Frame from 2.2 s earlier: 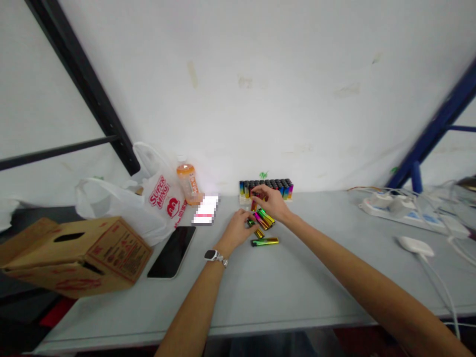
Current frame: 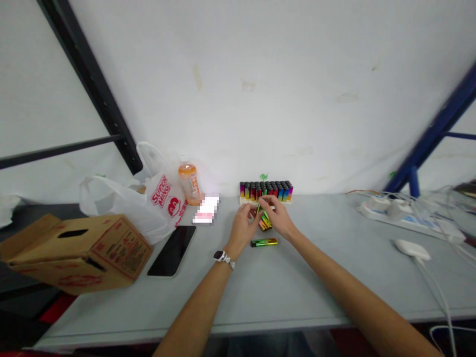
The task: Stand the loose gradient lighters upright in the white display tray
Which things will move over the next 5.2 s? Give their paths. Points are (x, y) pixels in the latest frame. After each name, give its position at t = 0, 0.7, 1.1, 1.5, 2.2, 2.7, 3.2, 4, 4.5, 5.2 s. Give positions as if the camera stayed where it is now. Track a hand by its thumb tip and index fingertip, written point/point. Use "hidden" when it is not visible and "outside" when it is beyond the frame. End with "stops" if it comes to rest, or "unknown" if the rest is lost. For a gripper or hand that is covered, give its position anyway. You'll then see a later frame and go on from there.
green-yellow gradient lighter: (257, 211) (282, 214) (282, 214) (279, 211) (243, 194) stops
pink-yellow gradient lighter: (263, 224) (263, 224) (263, 224) (263, 224) (263, 224) (263, 224) (257, 219) (246, 211) (250, 215) (255, 216)
left hand: (260, 211)/(257, 214) (255, 212)/(254, 218) (256, 214)/(256, 219) (259, 217)/(258, 221) (255, 220)/(254, 224) (256, 222)/(255, 225) (250, 220)/(252, 223) (256, 207)/(256, 213) (247, 200)/(260, 216) (253, 208)/(257, 222)
right hand: (262, 197)/(262, 196) (272, 208)/(275, 221) (272, 210)/(273, 222) (270, 208)/(268, 212) (244, 188)/(241, 188) (241, 187)/(242, 187) (251, 211)/(255, 206) (255, 218)/(259, 220) (275, 207)/(273, 216) (270, 211)/(269, 222)

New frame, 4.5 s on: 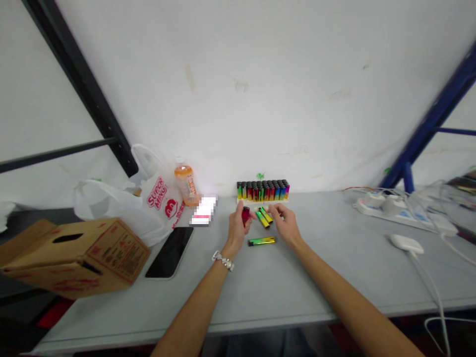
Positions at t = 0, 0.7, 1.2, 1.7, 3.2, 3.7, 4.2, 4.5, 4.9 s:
pink-yellow gradient lighter: (245, 215) (250, 216) (253, 223) (243, 192) stops
green-yellow gradient lighter: (262, 241) (262, 241) (262, 241) (262, 241) (246, 215) (249, 217) (251, 222) (251, 196) (249, 195)
left hand: (241, 201)/(255, 216) (248, 208)/(252, 222) (246, 203)/(257, 217) (261, 245)/(254, 239) (244, 202)/(254, 221) (246, 205)/(251, 224) (242, 202)/(258, 221) (235, 202)/(245, 212) (227, 201)/(241, 211)
right hand: (269, 207)/(268, 215) (264, 210)/(264, 221) (256, 213)/(256, 211) (244, 189)/(240, 189) (263, 209)/(262, 214) (260, 211)/(259, 217) (252, 214)/(252, 211) (253, 192)/(251, 191) (251, 192)/(247, 192)

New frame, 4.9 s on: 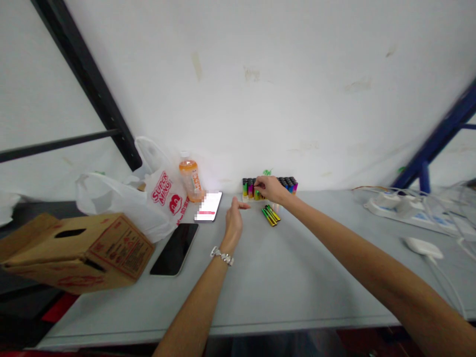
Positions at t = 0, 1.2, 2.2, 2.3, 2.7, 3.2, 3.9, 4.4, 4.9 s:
green-yellow gradient lighter: (273, 213) (273, 213) (254, 206) (255, 212) (253, 213) (259, 218) (251, 191) stops
left hand: (235, 197)/(249, 209) (242, 201)/(254, 213) (261, 202)/(263, 208) (254, 199)/(264, 215) (249, 201)/(259, 219) (250, 199)/(263, 222) (233, 200)/(243, 207) (233, 200)/(245, 208) (233, 200)/(247, 210)
right hand: (259, 189)/(255, 189) (266, 198)/(265, 192) (276, 208)/(276, 220) (274, 209)/(275, 222) (273, 209)/(272, 224) (267, 213)/(266, 207) (253, 188)/(248, 189) (251, 188)/(247, 191) (249, 190)/(248, 187)

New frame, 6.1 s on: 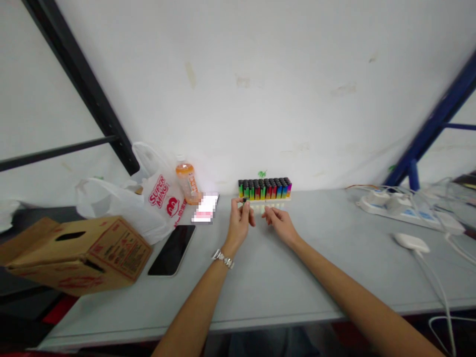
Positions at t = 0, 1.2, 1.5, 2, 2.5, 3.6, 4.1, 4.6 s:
green-yellow gradient lighter: (242, 202) (247, 214) (248, 217) (240, 191) (239, 193) (240, 193) hidden hidden
left hand: (250, 202)/(246, 203) (243, 204)/(252, 220) (236, 200)/(252, 219) (221, 202)/(232, 207) (223, 203)/(236, 210) (225, 202)/(240, 212) (254, 208)/(250, 191) (268, 200)/(262, 181)
right hand: (265, 207)/(262, 219) (258, 213)/(257, 214) (247, 210)/(246, 209) (241, 186)/(237, 187) (239, 187)/(235, 188) (239, 188)/(237, 187) (265, 194)/(265, 181) (266, 194)/(265, 181)

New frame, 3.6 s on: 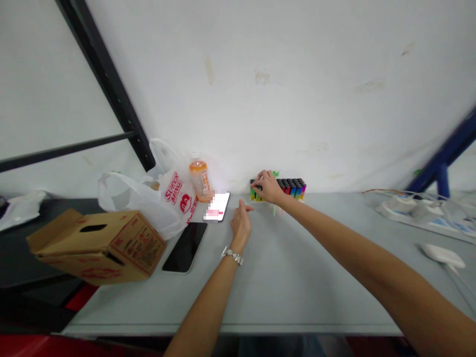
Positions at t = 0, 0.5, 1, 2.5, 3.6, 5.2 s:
white display tray: (292, 200) (292, 200) (292, 200) (292, 200) (292, 200) (299, 217)
bunch of rainbow gradient lighters: (293, 187) (293, 187) (293, 187) (293, 187) (293, 187) (301, 206)
left hand: (239, 201)/(253, 211) (269, 208)/(265, 191) (282, 201)/(277, 180) (282, 222)/(281, 225) (288, 225)/(283, 231) (323, 208)/(321, 193)
right hand: (253, 187)/(251, 186) (280, 194)/(280, 180) (280, 194)/(279, 181) (292, 221)/(291, 223) (301, 207)/(304, 200) (318, 227)/(315, 222)

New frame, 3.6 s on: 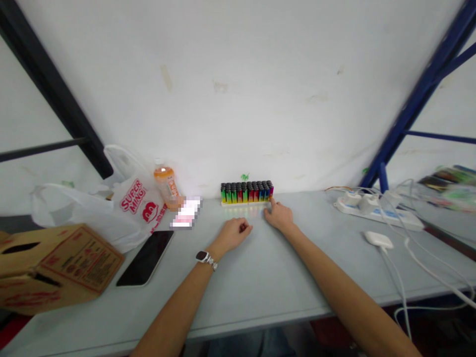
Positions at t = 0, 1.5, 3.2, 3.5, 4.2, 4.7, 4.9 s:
white display tray: (260, 202) (265, 218) (232, 220) (232, 220) (230, 217) stops
bunch of rainbow gradient lighters: (260, 190) (267, 207) (220, 221) stops
left hand: (251, 227)/(247, 233) (281, 208)/(282, 195) (224, 202)/(225, 209) (220, 201)/(221, 210) (209, 205)/(218, 206) (207, 205)/(215, 204) (204, 207)/(212, 204)
right hand: (266, 209)/(270, 202) (280, 227)/(278, 221) (220, 235)/(234, 200) (224, 233)/(232, 198) (223, 230)/(227, 197) (228, 225)/(228, 196) (228, 224)/(226, 195)

